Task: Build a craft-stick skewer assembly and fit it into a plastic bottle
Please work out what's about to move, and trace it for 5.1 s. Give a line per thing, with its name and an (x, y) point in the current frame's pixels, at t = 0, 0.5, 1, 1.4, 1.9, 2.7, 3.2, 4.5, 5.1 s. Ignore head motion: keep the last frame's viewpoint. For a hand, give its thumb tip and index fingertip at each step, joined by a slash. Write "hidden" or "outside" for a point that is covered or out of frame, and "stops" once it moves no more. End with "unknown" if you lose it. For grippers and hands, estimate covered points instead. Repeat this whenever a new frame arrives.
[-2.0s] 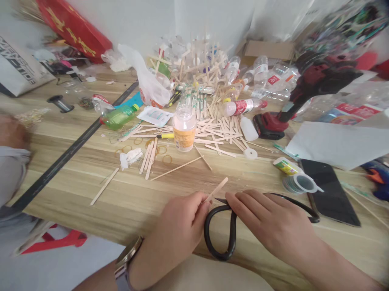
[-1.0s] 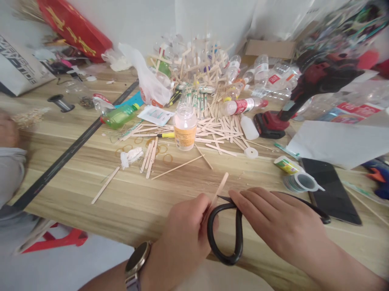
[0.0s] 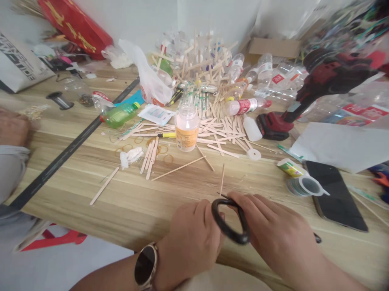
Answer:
black-handled scissors: (250, 218) (244, 220) (245, 207) (244, 205) (251, 223) (243, 213) (241, 225) (247, 211) (250, 229)
wooden craft stick with holes: (221, 194) (219, 198) (218, 196) (219, 199) (224, 193) (222, 194) (219, 197) (221, 199) (223, 205)
left hand: (215, 216)/(218, 221) (211, 210)/(212, 219) (211, 209)/(211, 219) (222, 211)/(216, 224) (221, 202)/(222, 212) (217, 201)/(218, 211) (219, 203)/(218, 226) (219, 203)/(218, 226) (221, 204)/(217, 229)
right hand: (246, 207)/(230, 200) (221, 199)/(231, 227) (234, 203)/(228, 214) (230, 200)/(230, 219) (228, 196)/(232, 217) (224, 199)/(223, 216) (245, 213)/(228, 202) (233, 209)/(229, 225) (241, 218)/(226, 212)

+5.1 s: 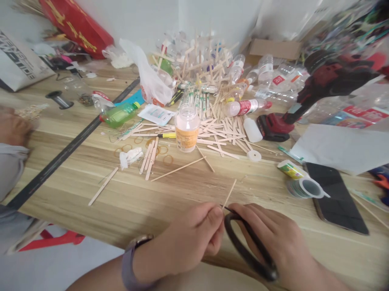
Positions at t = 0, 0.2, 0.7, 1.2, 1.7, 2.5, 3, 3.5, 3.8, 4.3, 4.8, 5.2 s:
black-handled scissors: (250, 232) (249, 216) (257, 208) (244, 203) (242, 216) (239, 214) (242, 221) (239, 220) (236, 209) (253, 225) (247, 224) (248, 225)
wooden craft stick with holes: (223, 207) (226, 206) (208, 187) (216, 188) (219, 190) (219, 193) (217, 196) (217, 194) (216, 197) (226, 192) (223, 197) (225, 194)
left hand: (221, 206)/(216, 232) (223, 212)/(220, 233) (206, 196)/(211, 199) (210, 201)/(215, 202) (210, 207)/(216, 190) (211, 212)/(219, 203) (212, 209)/(220, 212) (209, 210)/(217, 196) (212, 204)/(212, 210) (218, 198)/(222, 205) (218, 204)/(222, 220) (206, 205)/(216, 211)
right hand: (241, 221)/(226, 215) (232, 213)/(234, 238) (239, 203)/(240, 226) (231, 200)/(235, 221) (219, 196)/(221, 216) (220, 201)/(224, 232) (241, 208)/(226, 203) (220, 201)/(225, 232) (226, 206)/(225, 222) (231, 201)/(233, 217) (226, 205)/(224, 224) (226, 205)/(226, 224)

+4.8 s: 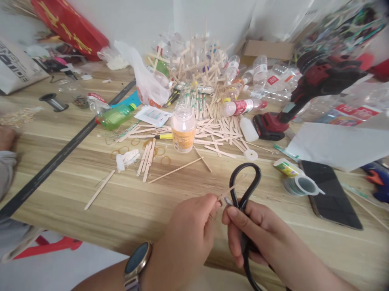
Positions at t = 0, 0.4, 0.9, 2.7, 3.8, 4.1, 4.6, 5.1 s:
black-handled scissors: (244, 223) (245, 225) (238, 219) (260, 222) (239, 203) (248, 195) (262, 226) (262, 227)
wooden craft stick with holes: (220, 197) (222, 194) (217, 191) (216, 192) (213, 201) (215, 199) (217, 208) (220, 212)
left hand: (215, 204)/(219, 220) (203, 206)/(214, 211) (205, 205)/(212, 216) (211, 205)/(214, 221) (210, 206)/(212, 226) (209, 206)/(209, 228) (211, 211)/(212, 231) (216, 213)/(209, 239)
right hand: (223, 204)/(222, 224) (223, 205)/(224, 224) (217, 200)/(216, 216) (249, 204)/(232, 201) (224, 201)/(233, 224) (231, 191)/(239, 210) (248, 207)/(249, 216) (254, 212)/(252, 220)

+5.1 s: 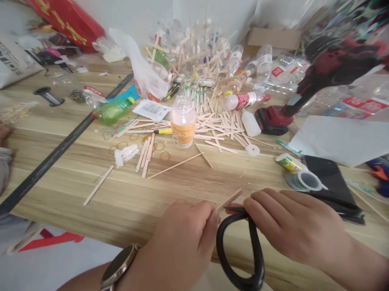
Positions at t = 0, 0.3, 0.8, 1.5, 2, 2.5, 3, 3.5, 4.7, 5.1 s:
black-handled scissors: (264, 224) (262, 223) (262, 221) (257, 210) (235, 192) (255, 196) (233, 206) (236, 194) (230, 197) (224, 201)
wooden craft stick with holes: (220, 208) (220, 209) (221, 208) (217, 202) (206, 196) (228, 194) (235, 198) (212, 186) (214, 188) (216, 187)
left hand: (217, 209)/(209, 236) (215, 210)/(209, 235) (215, 215)/(210, 236) (206, 214)/(209, 230) (205, 200)/(209, 211) (211, 224)/(224, 191) (213, 222)/(224, 188) (209, 192)/(210, 210) (206, 207)/(209, 190) (209, 205)/(214, 193)
right hand: (256, 209)/(253, 216) (249, 207)/(247, 213) (251, 205)/(249, 213) (232, 202)/(243, 206) (211, 190)/(222, 196) (215, 198)/(229, 214) (227, 200)/(233, 243) (226, 182)/(229, 212) (208, 187)/(215, 210) (208, 186)/(219, 219)

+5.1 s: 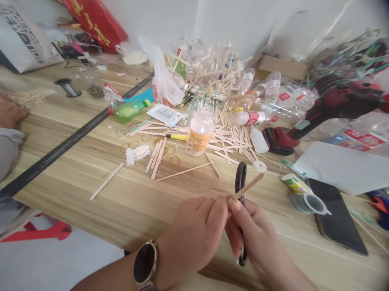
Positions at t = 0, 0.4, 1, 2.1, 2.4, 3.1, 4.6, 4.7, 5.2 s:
black-handled scissors: (241, 213) (249, 204) (243, 201) (245, 205) (245, 205) (244, 198) (242, 200) (243, 200) (244, 207)
wooden craft stick with holes: (235, 197) (216, 190) (221, 192) (241, 206) (224, 192) (219, 185) (220, 191) (224, 192) (207, 180)
left hand: (228, 215)/(230, 203) (217, 193)/(214, 209) (221, 202)/(223, 209) (236, 204)/(226, 215) (217, 193)/(221, 206) (214, 187)/(214, 192) (215, 189)/(216, 218) (219, 192)/(222, 220) (203, 182)/(202, 204)
right hand: (227, 196)/(233, 231) (231, 193)/(236, 222) (225, 192)/(232, 212) (233, 209)/(245, 249) (229, 197)/(235, 228) (217, 188)/(225, 206) (220, 192)/(230, 210) (219, 194)/(230, 215) (232, 191)/(242, 225)

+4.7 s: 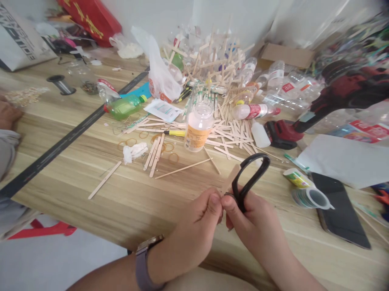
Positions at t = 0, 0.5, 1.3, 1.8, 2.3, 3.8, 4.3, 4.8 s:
black-handled scissors: (243, 198) (243, 205) (272, 198) (269, 199) stops
wooden craft stick with holes: (223, 190) (205, 178) (169, 182) (170, 179) (226, 197) (236, 217) (231, 216) (227, 215)
left hand: (217, 191)/(221, 218) (201, 180)/(201, 202) (168, 184)/(164, 202) (170, 183)/(170, 191) (221, 208)/(227, 206) (225, 218)/(230, 214) (214, 217)/(224, 227) (212, 218)/(225, 220)
right hand: (217, 193)/(230, 213) (231, 189)/(242, 224) (260, 192)/(263, 193) (195, 253)/(185, 212) (220, 191)/(208, 191) (253, 207)/(255, 238) (248, 213)/(239, 210) (243, 215)/(229, 210)

